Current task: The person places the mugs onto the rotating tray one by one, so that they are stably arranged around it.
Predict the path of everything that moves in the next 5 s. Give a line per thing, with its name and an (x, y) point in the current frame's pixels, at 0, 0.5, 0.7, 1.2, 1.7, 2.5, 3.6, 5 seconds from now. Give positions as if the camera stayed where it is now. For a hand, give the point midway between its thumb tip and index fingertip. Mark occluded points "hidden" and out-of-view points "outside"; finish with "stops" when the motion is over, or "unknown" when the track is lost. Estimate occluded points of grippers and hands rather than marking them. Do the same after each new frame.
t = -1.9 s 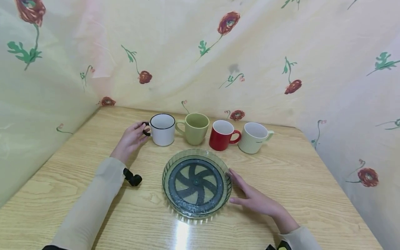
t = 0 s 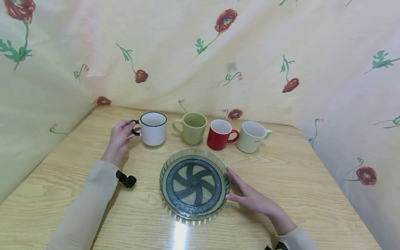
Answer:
white enamel mug with black rim and handle: (154, 128) (159, 130) (162, 130) (167, 137) (172, 140) (181, 146) (190, 153) (193, 157)
left hand: (142, 122) (147, 122) (149, 122) (155, 125) (160, 128) (169, 132) (178, 140) (179, 150)

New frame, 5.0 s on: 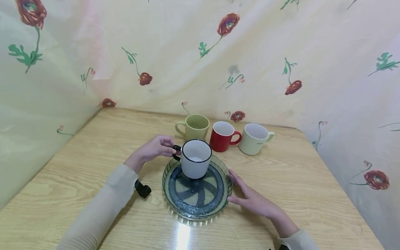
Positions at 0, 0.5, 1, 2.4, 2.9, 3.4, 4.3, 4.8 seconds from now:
white enamel mug with black rim and handle: (196, 158) (197, 157) (198, 156) (199, 157) (200, 157) (202, 157) (205, 158) (207, 158)
left hand: (182, 151) (183, 152) (184, 151) (185, 149) (187, 148) (190, 146) (196, 144) (198, 143)

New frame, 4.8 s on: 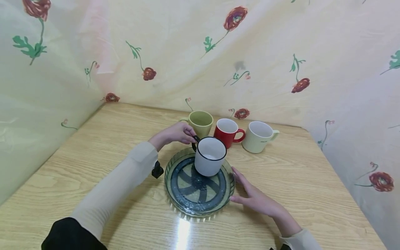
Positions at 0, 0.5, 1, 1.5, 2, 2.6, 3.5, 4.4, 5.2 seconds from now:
left hand: (202, 141) (203, 141) (194, 138) (184, 129) (184, 123) stops

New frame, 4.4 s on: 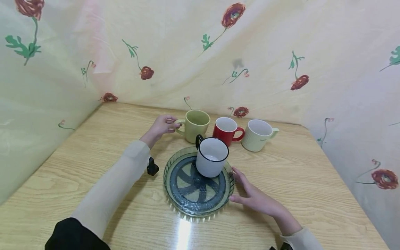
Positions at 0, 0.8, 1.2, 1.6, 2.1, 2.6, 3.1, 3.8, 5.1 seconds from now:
white enamel mug with black rim and handle: (212, 157) (212, 157) (212, 157) (212, 157) (212, 157) (212, 157) (212, 157) (216, 160) (221, 166)
olive green mug: (197, 125) (196, 127) (195, 130) (189, 129) (185, 127) (185, 130) (186, 133) (192, 134) (206, 135)
left hand: (185, 123) (185, 124) (183, 126) (177, 125) (171, 123) (170, 126) (170, 129) (177, 129) (191, 130)

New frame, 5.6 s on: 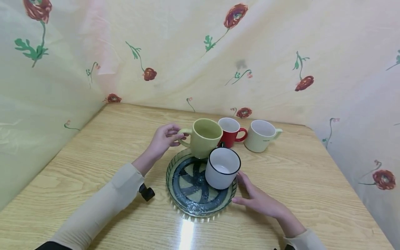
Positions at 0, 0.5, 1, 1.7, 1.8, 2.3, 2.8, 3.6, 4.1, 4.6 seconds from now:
white enamel mug with black rim and handle: (223, 168) (223, 168) (223, 172) (223, 178) stops
olive green mug: (206, 138) (202, 141) (203, 144) (204, 150) (204, 150) (206, 150) (208, 150) (207, 150) (205, 150) (204, 150)
left hand: (190, 134) (187, 137) (187, 140) (189, 145) (189, 145) (190, 146) (192, 147) (193, 145) stops

